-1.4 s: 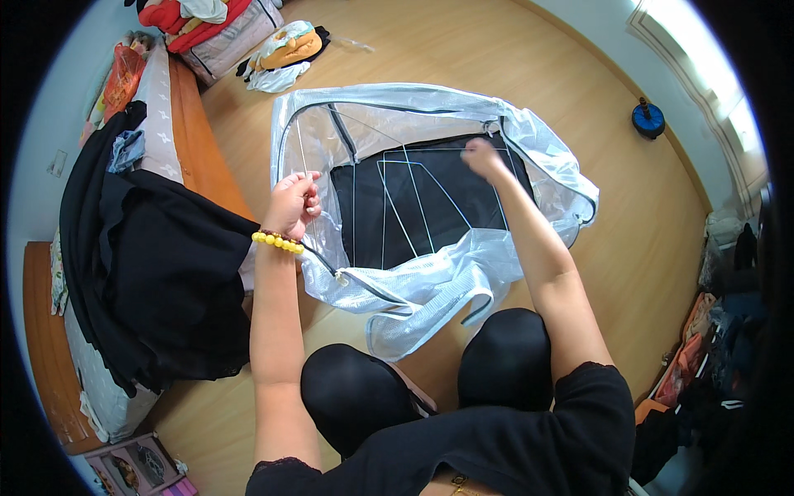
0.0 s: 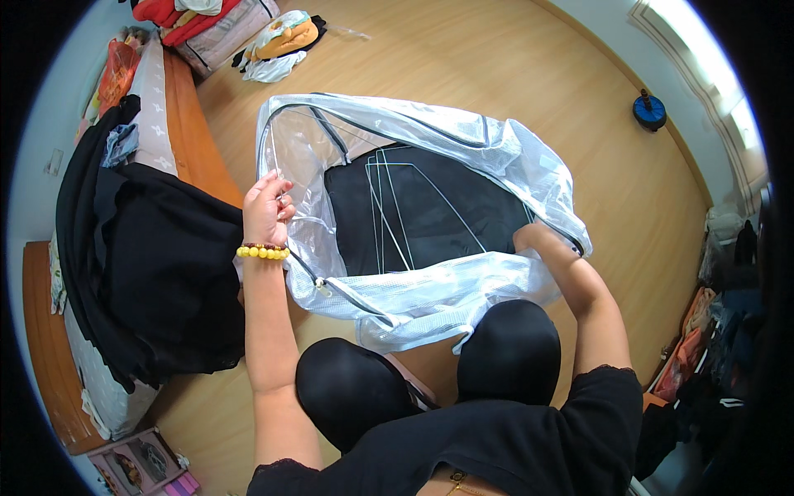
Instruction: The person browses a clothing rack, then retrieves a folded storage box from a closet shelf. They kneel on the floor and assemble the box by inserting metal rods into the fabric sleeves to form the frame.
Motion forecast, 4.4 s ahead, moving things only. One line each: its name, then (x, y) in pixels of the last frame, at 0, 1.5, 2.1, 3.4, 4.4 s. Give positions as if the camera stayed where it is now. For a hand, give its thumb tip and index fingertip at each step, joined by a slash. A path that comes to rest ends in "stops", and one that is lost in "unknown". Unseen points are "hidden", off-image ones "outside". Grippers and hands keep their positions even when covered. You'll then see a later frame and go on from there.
clear storage box with black base: (419, 217) (436, 222) (436, 220) (420, 210) (427, 201)
bent metal wire frame: (434, 192) (456, 196) (486, 269) (451, 212) (451, 238)
left hand: (279, 177)/(281, 169) (289, 191)/(291, 188) (268, 176)/(280, 173) (284, 158)/(294, 153) (281, 147)/(291, 144)
right hand: (519, 258)/(522, 250) (532, 253)/(523, 220) (558, 272)/(563, 261) (526, 268)/(541, 265) (504, 247)/(507, 249)

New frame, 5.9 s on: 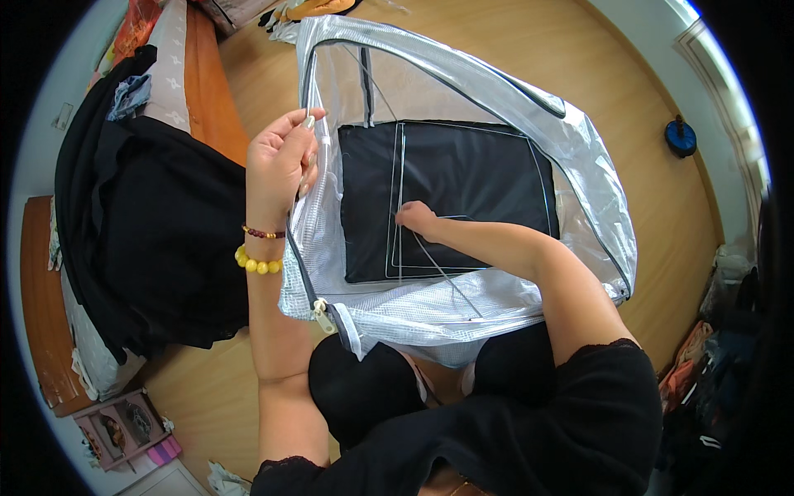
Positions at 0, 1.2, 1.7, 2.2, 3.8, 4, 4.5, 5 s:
clear storage box with black base: (453, 198) (462, 223) (493, 249) stops
bent metal wire frame: (434, 254) (429, 266) (439, 272) (439, 276) (451, 283) (445, 288) (454, 307) (469, 347)
left hand: (310, 126)/(325, 117) (305, 176)/(314, 171) (354, 201)/(345, 192) (400, 222)/(399, 214) (473, 329)/(429, 333) (422, 251)/(404, 254) (435, 244)/(410, 241) (427, 247)/(405, 240)
right hand: (399, 215)/(399, 216) (394, 238)/(380, 213) (405, 226)/(392, 205) (404, 235)/(392, 223) (439, 217)/(438, 216) (439, 229)/(439, 228) (447, 252)/(444, 247) (468, 318)/(464, 305)

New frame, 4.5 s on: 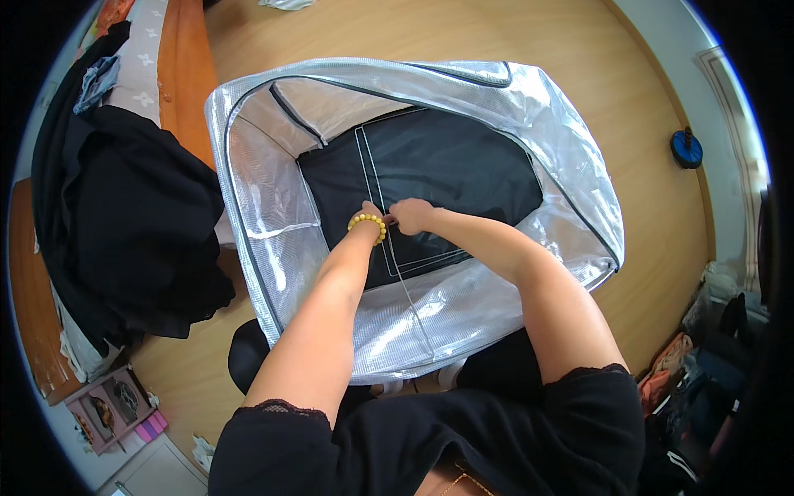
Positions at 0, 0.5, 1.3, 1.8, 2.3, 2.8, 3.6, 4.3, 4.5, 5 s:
clear storage box with black base: (419, 211) (419, 211) (419, 211) (430, 205) (439, 140) (372, 111) (345, 135) (345, 172) (357, 174) (365, 171)
bent metal wire frame: (404, 283) (425, 329) (269, 133) stops
bent metal wire frame: hidden hidden hidden hidden hidden hidden (384, 179) (384, 179) (384, 179) (383, 202)
left hand: (393, 217)/(368, 214) (385, 220)/(363, 213) (388, 199)/(359, 202) (357, 340)/(361, 326) (279, 163)/(280, 169) (362, 221)/(341, 171) (252, 267)/(254, 269) (365, 347)/(369, 333) (352, 338)/(351, 330) (352, 329)/(351, 327)
right hand: (404, 225)/(402, 220) (426, 297)/(423, 283) (515, 149)/(507, 131) (611, 169)/(609, 149) (604, 188)/(609, 183) (482, 217)/(471, 225) (430, 296)/(470, 280) (356, 223)/(363, 227) (380, 265)/(386, 259) (373, 284)/(378, 280)

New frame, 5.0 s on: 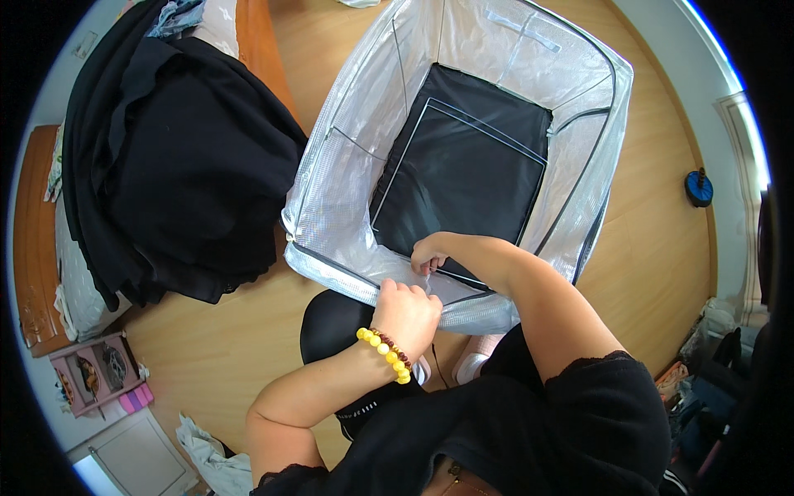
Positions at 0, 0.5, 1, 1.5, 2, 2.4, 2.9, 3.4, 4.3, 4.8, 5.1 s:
clear storage box with black base: (459, 167) (460, 168) (466, 176) (470, 181) (469, 178) (474, 174) (482, 175) (474, 179) (491, 191) (496, 195) (504, 193)
bent metal wire frame: (457, 198) (452, 213) (446, 215) (443, 216) (438, 249) (453, 267) (476, 260) (486, 274) (481, 249) (489, 222) (490, 221)
left hand: (421, 311)/(420, 309) (417, 305)/(418, 297) (401, 320)/(396, 313) (373, 295)/(350, 307) (334, 277)/(315, 299) (331, 275)/(319, 295) (364, 257)/(352, 217) (406, 265)/(406, 265) (427, 245)/(426, 247) (426, 236)/(438, 238) (432, 232)/(439, 240)
right hand: (416, 275)/(418, 272) (419, 231)/(432, 240) (454, 221)/(442, 223) (463, 228)/(449, 226) (453, 251)/(436, 251) (437, 265)/(423, 265) (460, 264)/(441, 263) (534, 300)/(523, 274) (566, 340)/(557, 334) (563, 347)/(555, 334) (563, 350)/(556, 332)

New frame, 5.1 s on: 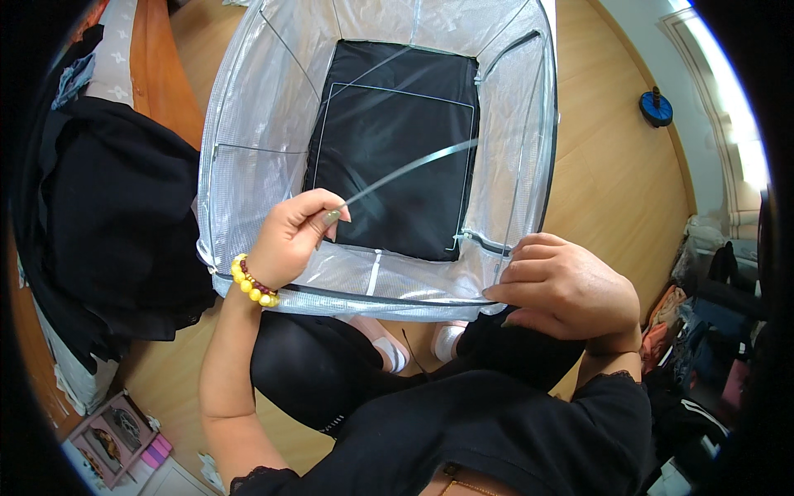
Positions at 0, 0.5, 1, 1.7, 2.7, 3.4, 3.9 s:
clear storage box with black base: (387, 151) (388, 150) (392, 134) (389, 122) stops
bent metal wire frame: (360, 188) (335, 157) (351, 154) (332, 143) (285, 129) (406, 144) (456, 154)
left hand: (335, 214)/(346, 220) (307, 194)/(318, 202) (325, 188)/(339, 201) (291, 171)/(306, 192) (228, 177)/(257, 197) (379, 181)/(384, 204) (439, 188)/(429, 217)
right hand: (515, 315)/(501, 296) (505, 299)/(497, 276) (498, 261)/(483, 244) (453, 142)/(452, 145) (424, 111)/(420, 108) (462, 69)/(462, 75) (521, 188)/(524, 186)

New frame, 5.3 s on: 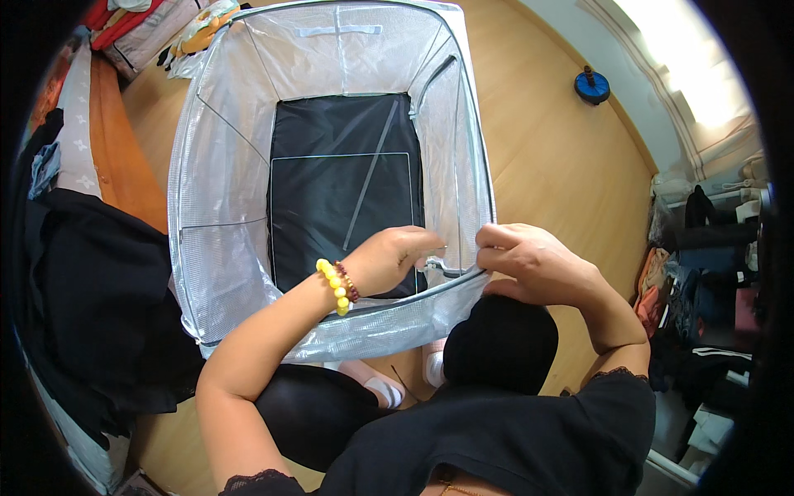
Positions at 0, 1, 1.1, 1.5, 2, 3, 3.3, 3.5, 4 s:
clear storage box with black base: (337, 184) (340, 183) (341, 179) (341, 167) (344, 165) (349, 163) (354, 159) stops
bent metal wire frame: (391, 229) (342, 240) (341, 235) (340, 221) (342, 219) (342, 221) (344, 218) (337, 217) (383, 223)
left hand: (420, 253)/(437, 250) (472, 266)/(478, 273) (472, 254)/(480, 264) (490, 219)/(491, 212) (501, 212)/(506, 203) (503, 219)/(507, 210) (504, 212)/(505, 208) (493, 202)/(491, 202) (490, 208)/(497, 205)
right hand: (494, 290)/(493, 268) (486, 248)/(493, 246) (487, 240)/(493, 237) (496, 260)/(480, 222) (493, 235)/(489, 210) (499, 237)/(510, 212) (515, 221)/(514, 204) (519, 215)/(515, 198) (523, 201)/(515, 184)

